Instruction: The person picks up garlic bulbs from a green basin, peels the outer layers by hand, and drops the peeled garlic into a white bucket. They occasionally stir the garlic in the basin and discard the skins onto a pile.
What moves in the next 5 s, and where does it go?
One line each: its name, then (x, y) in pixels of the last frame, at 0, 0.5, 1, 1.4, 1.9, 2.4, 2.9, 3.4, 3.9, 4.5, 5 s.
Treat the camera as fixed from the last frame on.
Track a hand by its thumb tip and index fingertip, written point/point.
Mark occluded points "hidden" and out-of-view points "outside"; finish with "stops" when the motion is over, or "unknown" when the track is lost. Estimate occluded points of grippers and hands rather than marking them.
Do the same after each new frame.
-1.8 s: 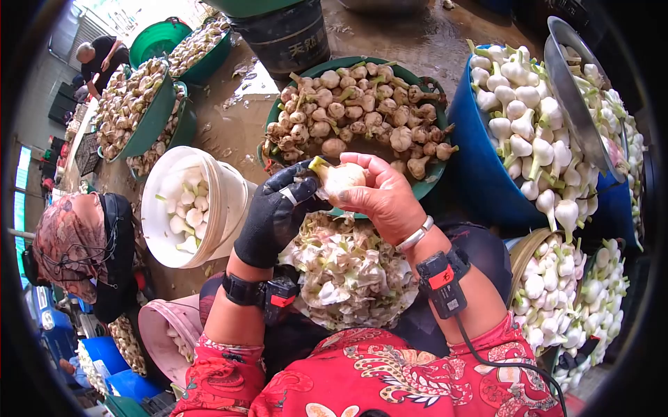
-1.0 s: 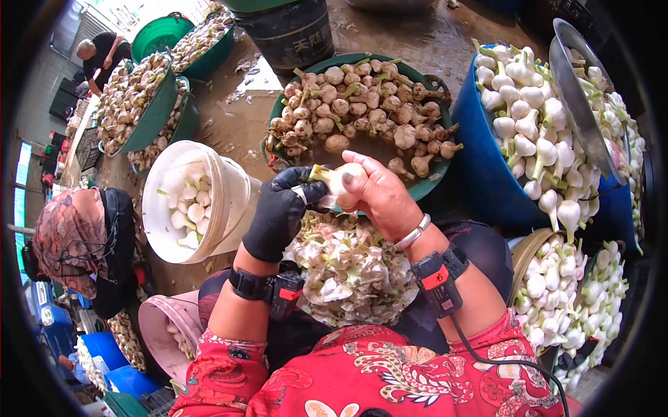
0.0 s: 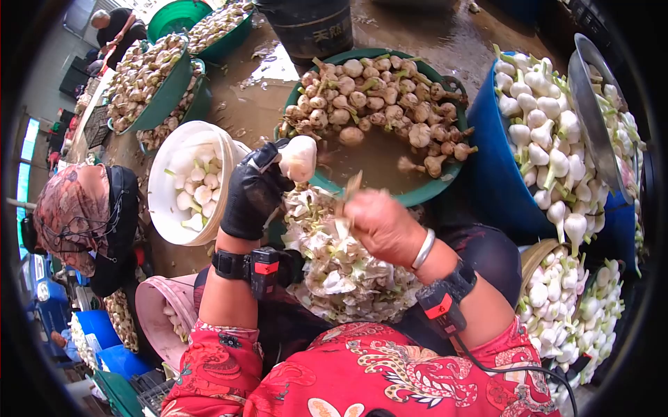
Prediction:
garlic bulb: (299, 157) (344, 182) (336, 182) (333, 178) (224, 147) hidden hidden hidden hidden hidden hidden
garlic bulb: (406, 165) (406, 165) (406, 165) (406, 165) (406, 165) (410, 164) (414, 164) (375, 176) (378, 168) (382, 175) (377, 177)
left hand: (288, 166)/(296, 152) (322, 169)/(332, 162) (326, 174)/(328, 165) (315, 160)/(324, 158) (210, 152)/(213, 141) (412, 173)/(413, 161) (395, 157)/(398, 157) (340, 165)/(348, 168) (347, 168)/(355, 168) (347, 182)/(354, 166) (349, 186)/(354, 174)
right hand: (356, 228)/(349, 219) (347, 192)/(351, 160) (359, 200)/(361, 191) (354, 207)/(355, 205) (365, 240)/(360, 238) (506, 124)/(497, 120) (470, 131)/(462, 127) (365, 178)/(362, 154) (364, 170)/(369, 144) (391, 158)/(376, 158) (372, 171)/(375, 150)

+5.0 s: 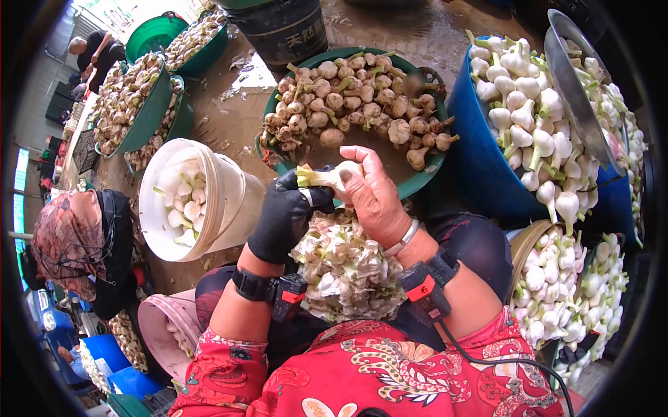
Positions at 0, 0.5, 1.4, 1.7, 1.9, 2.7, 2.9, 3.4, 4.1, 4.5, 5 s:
garlic bulb: (345, 178) (344, 196) (330, 186) (335, 196) (335, 210) (230, 164) hidden hidden hidden hidden hidden
purple-streaked garlic bulb: hidden hidden hidden hidden hidden hidden hidden hidden (385, 148) (336, 173) (330, 174)
left hand: (324, 189)/(329, 176) (312, 191)/(316, 175) (312, 193)/(314, 172) (323, 199)/(324, 182) (328, 207)/(331, 192) (211, 171)/(211, 158) (210, 175)/(206, 165) (386, 171)/(383, 147) (368, 137)/(372, 144) (303, 170)/(313, 171) (303, 178)/(312, 176)
right hand: (344, 173)/(346, 151) (352, 174)/(335, 190) (348, 194)/(343, 182) (350, 197)/(344, 188) (351, 202)/(350, 196) (351, 270)/(347, 268) (351, 253)/(346, 250) (359, 192)/(358, 181) (379, 167)/(400, 125) (324, 198)/(333, 146) (323, 184)/(325, 150)

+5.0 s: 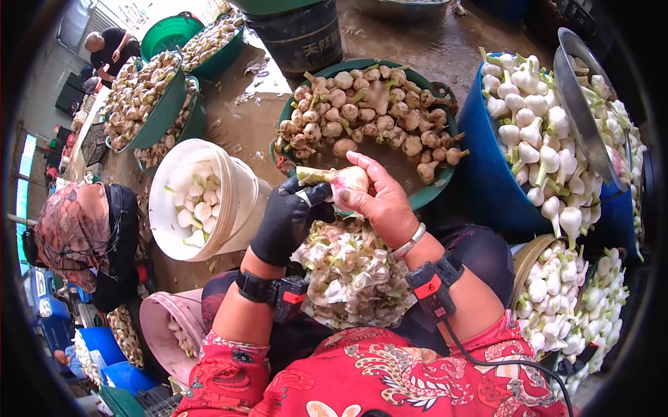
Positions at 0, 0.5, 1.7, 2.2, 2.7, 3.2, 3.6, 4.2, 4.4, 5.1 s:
purple-streaked garlic bulb: (350, 183) (345, 213) (229, 169) hidden hidden hidden hidden hidden hidden hidden
small pinkish garlic bulb: hidden hidden hidden hidden (357, 157) (360, 189) (366, 185) (350, 217) (353, 216) (334, 193)
left hand: (324, 185)/(331, 184) (308, 203)/(314, 192) (209, 172)/(207, 156) (336, 174)/(331, 159) (352, 160)/(359, 148) (329, 178)/(337, 165) (341, 187)/(348, 185) (333, 197)/(339, 187) (329, 196)/(337, 179) (321, 186)/(330, 169)
right hand: (343, 193)/(345, 160) (352, 191)/(330, 199) (387, 210)/(379, 199) (402, 192)/(389, 175) (383, 185)/(388, 164) (351, 203)/(355, 173) (356, 198)/(359, 171) (354, 189)/(354, 217) (356, 189)/(355, 207) (350, 261)/(344, 254)

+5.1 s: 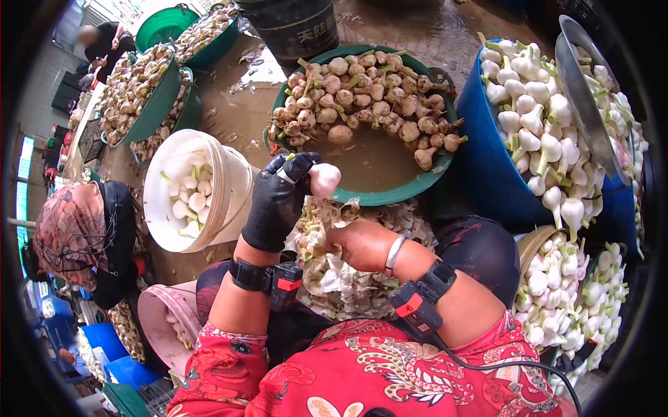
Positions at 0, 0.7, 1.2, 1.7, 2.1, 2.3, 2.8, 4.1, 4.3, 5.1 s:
small pinkish garlic bulb: (324, 179) (125, 274) hidden hidden hidden hidden hidden hidden hidden hidden
small garlic bulb: hidden hidden hidden hidden hidden hidden (325, 128) (343, 185) (349, 174) (347, 182)
left hand: (310, 172)/(319, 154) (116, 271)/(113, 263) (351, 192)/(341, 165) (361, 283)/(348, 274) (317, 164)/(314, 154) (304, 137)/(309, 126) (318, 127)/(325, 117) (317, 175)/(324, 163) (310, 167)/(315, 158) (301, 171)/(303, 148)
right hand: (343, 250)/(337, 243) (367, 174)/(361, 163) (420, 119)/(411, 116) (429, 129)/(422, 125) (431, 124)/(423, 121) (422, 122)/(415, 121) (367, 156)/(371, 133) (353, 173)/(344, 177) (359, 170)/(348, 172) (353, 178)/(344, 168)

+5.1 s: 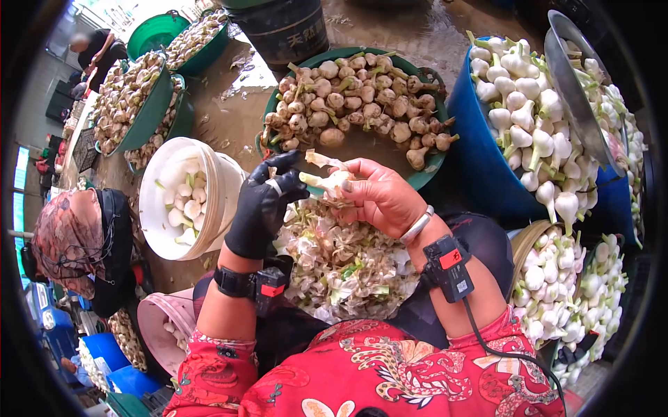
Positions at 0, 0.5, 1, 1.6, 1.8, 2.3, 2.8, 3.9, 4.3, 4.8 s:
small garlic bulb: (338, 186) (316, 175) (333, 182) (327, 181) (311, 169) (118, 287) hidden hidden hidden hidden
left hand: (294, 176)/(295, 153) (292, 175)/(299, 161) (322, 190)/(324, 173) (310, 179)/(313, 169) (283, 162)/(297, 151) (111, 283)/(107, 278) (300, 167)/(306, 163) (321, 175)/(324, 158) (319, 175)/(327, 174) (326, 180)/(329, 175)
right hand: (344, 182)/(335, 172) (331, 211)/(336, 214) (341, 190)/(342, 185) (349, 222)/(351, 215) (351, 243)/(353, 239) (356, 209)/(341, 196) (366, 163)/(364, 151) (332, 201)/(333, 159) (341, 189)/(340, 154) (347, 175)/(345, 149)

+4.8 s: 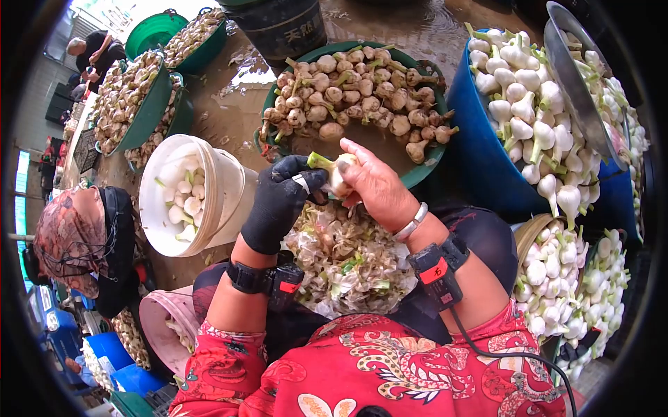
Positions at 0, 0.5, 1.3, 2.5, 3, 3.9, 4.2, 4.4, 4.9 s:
green-stemmed garlic bulb: (344, 174) (350, 202) (335, 185) (242, 151) hidden hidden hidden hidden hidden
left hand: (321, 173)/(325, 168) (321, 192)/(326, 169) (320, 183)/(325, 167) (222, 175)/(229, 156) (291, 153)/(288, 144) (300, 166)/(310, 149) (305, 159)/(317, 149) (302, 160)/(315, 148) (311, 177)/(319, 166)
right hand: (342, 167)/(340, 142) (351, 186)/(332, 197) (353, 167)/(355, 164) (341, 219)/(340, 223) (343, 240)/(347, 236) (324, 193)/(333, 154) (328, 188)/(346, 154) (331, 180)/(353, 148) (341, 171)/(327, 157)

